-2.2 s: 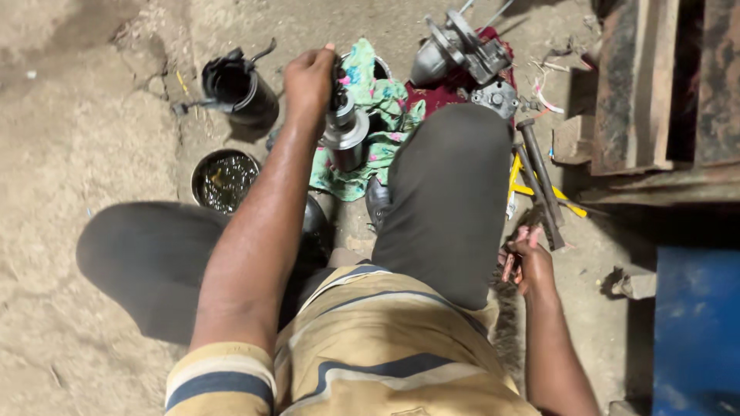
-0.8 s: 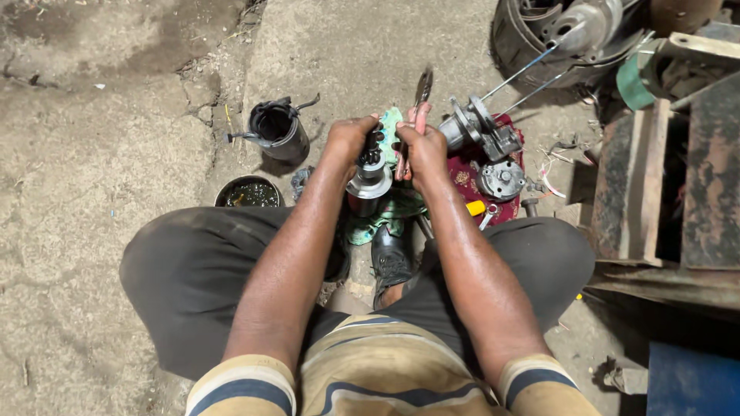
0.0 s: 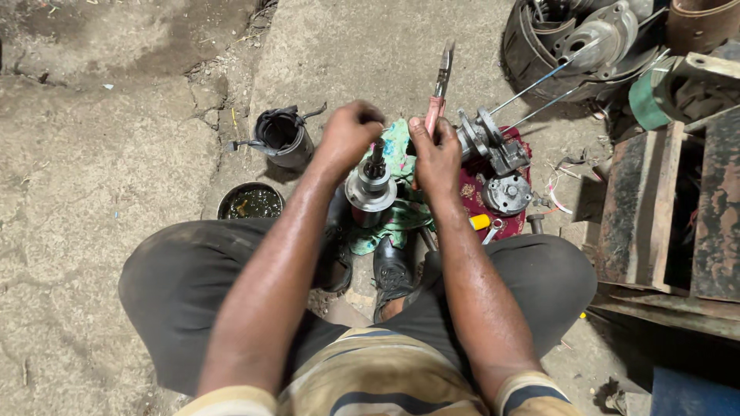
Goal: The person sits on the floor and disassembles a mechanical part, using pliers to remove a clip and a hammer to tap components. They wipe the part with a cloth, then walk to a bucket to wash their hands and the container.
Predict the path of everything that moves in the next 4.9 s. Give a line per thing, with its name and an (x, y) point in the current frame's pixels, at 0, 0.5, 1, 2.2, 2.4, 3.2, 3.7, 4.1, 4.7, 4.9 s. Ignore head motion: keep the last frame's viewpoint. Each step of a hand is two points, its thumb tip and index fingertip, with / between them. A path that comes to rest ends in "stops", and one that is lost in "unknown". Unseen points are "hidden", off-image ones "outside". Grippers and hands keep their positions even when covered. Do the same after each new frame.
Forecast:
pliers with pink handles: (437, 102) (402, 103) (387, 125) (325, 138) (334, 142) (313, 126) (322, 132) (325, 134) (334, 142) (335, 145)
left hand: (379, 127)/(378, 121) (393, 181)/(387, 151) (377, 176)/(385, 174) (290, 169)/(314, 139) (309, 160)/(315, 138) (280, 158)/(303, 126) (287, 160)/(307, 129) (288, 162)/(312, 129) (303, 159)/(314, 136) (306, 159)/(314, 140)
right hand: (417, 120)/(416, 128) (393, 147)/(410, 125) (398, 140)/(390, 122) (396, 143)/(388, 136) (397, 143)/(387, 134) (374, 160)/(381, 140) (377, 157)/(383, 143) (377, 159)/(382, 144) (385, 155)/(390, 134) (387, 157)/(391, 137)

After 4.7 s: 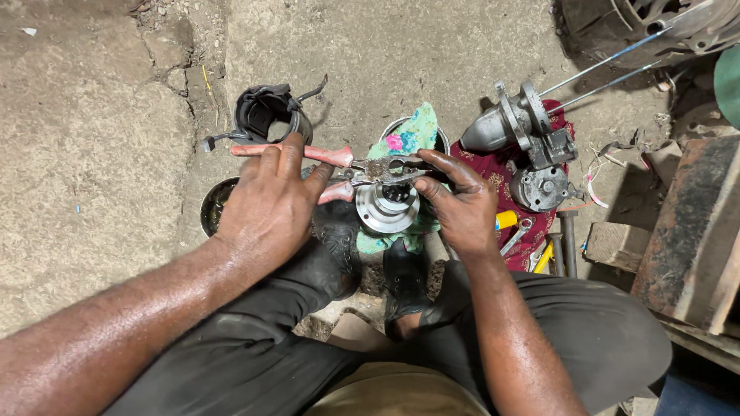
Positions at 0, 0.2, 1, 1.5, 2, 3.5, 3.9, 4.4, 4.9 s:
pliers with pink handles: (347, 169) (348, 171) (349, 174) (352, 174) (354, 176) (351, 149) (411, 273) (384, 299) (393, 295)
left hand: (306, 198)/(320, 163) (310, 198)/(320, 167) (310, 202)/(310, 171) (309, 203)/(311, 171) (315, 207)/(317, 169) (312, 201)/(340, 163) (397, 297)/(375, 252) (412, 181)/(401, 149) (415, 185)/(398, 154)
right hand: (414, 184)/(421, 153) (416, 184)/(422, 155) (418, 183)/(423, 157) (419, 181)/(424, 154) (368, 110)/(388, 122) (367, 241)/(360, 216) (389, 265)/(382, 243) (370, 310)/(369, 295) (384, 324)/(383, 292)

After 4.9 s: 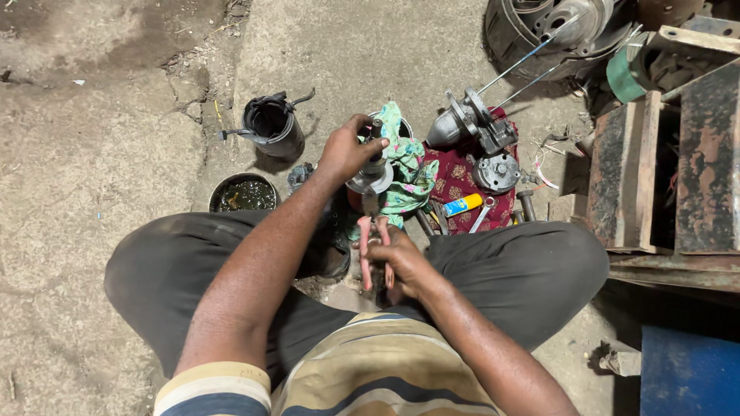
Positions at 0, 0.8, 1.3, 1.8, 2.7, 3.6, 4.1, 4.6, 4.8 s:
pliers with pink handles: (373, 231) (368, 187) (356, 178) (353, 184) (360, 181) (360, 180) (361, 180) (362, 175) (352, 169)
left hand: (383, 143)/(369, 125) (349, 176)/(338, 174) (327, 162)/(326, 159) (377, 117)/(382, 105) (378, 115)/(383, 109) (379, 117)/(385, 109) (379, 117)/(386, 110) (363, 187)/(333, 151) (357, 213)/(316, 169)
right hand: (367, 253)/(365, 233) (370, 224)/(348, 179) (347, 190)/(328, 163) (352, 213)/(323, 185) (367, 198)/(339, 175) (368, 199)/(341, 175) (368, 197)/(342, 172) (354, 191)/(332, 172) (346, 188)/(325, 174)

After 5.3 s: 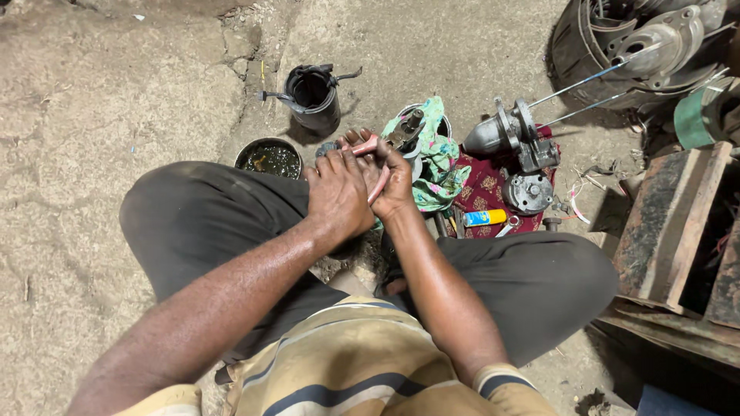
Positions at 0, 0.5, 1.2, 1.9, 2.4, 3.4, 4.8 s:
left hand: (360, 196)/(339, 147) (352, 196)/(330, 143) (348, 195)/(330, 147) (363, 197)/(333, 142) (350, 194)/(330, 145) (363, 203)/(333, 148) (374, 204)/(336, 157)

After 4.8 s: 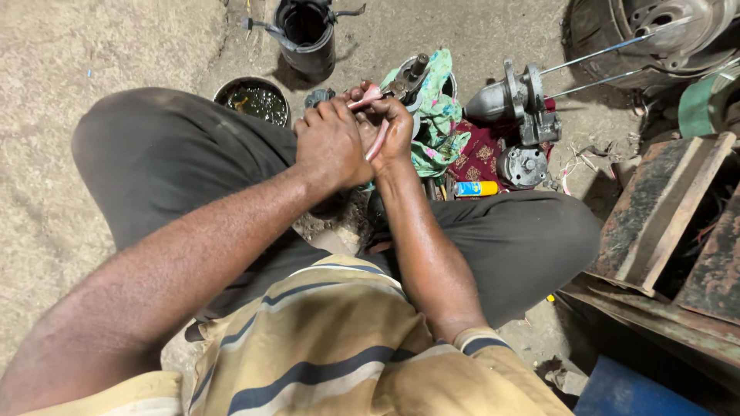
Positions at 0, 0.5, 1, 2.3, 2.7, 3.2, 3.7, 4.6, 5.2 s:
pliers with pink handles: (378, 105) (383, 107) (364, 153) (387, 124) (374, 123) (379, 117) stops
left hand: (367, 160)/(330, 102) (377, 164)/(338, 94) (411, 81)/(441, 42) (414, 78)/(439, 55) (412, 85)/(416, 40) (369, 161)/(351, 102) (368, 167)/(356, 98) (371, 163)/(355, 96) (374, 162)/(352, 97)
right hand: (377, 102)/(363, 85) (381, 108)/(366, 85) (360, 149)/(343, 128) (393, 104)/(374, 99) (383, 111)/(366, 105) (379, 111)/(360, 104) outside/(726, 159) (442, 202)/(447, 193) (605, 145)/(618, 122)

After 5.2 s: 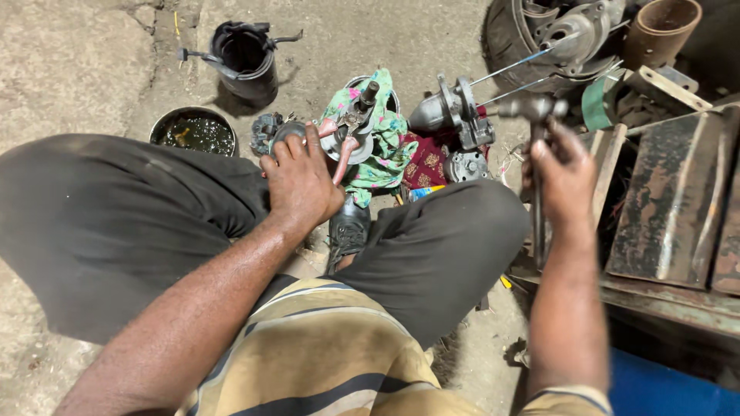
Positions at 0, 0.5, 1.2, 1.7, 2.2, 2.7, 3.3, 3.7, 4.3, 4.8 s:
pliers with pink handles: (339, 138) (340, 138) (343, 141) (340, 137) (323, 105) (323, 121) (321, 102) (319, 104) (380, 104) (423, 181)
ball-peen hammer: (538, 162) (415, 131) (410, 132) (413, 119) (439, 61) (392, 128) (404, 103) (420, 140) (507, 255) hidden
left hand: (334, 183)/(306, 122) (341, 177)/(303, 124) (345, 185)/(307, 129) (342, 179)/(307, 127) (324, 132)/(310, 95) (330, 134)/(311, 101) (326, 119)/(316, 85) (316, 120)/(299, 80) (348, 114)/(338, 107) (424, 194)/(413, 174)
right hand: (535, 146)/(542, 126) (388, 124)/(384, 98) (386, 128)/(379, 100) (397, 114)/(396, 85) (423, 77)/(434, 44) (365, 128)/(364, 98) (384, 90)/(389, 59) (370, 123)/(366, 102) (504, 233)/(510, 220) (437, 275)/(444, 270)

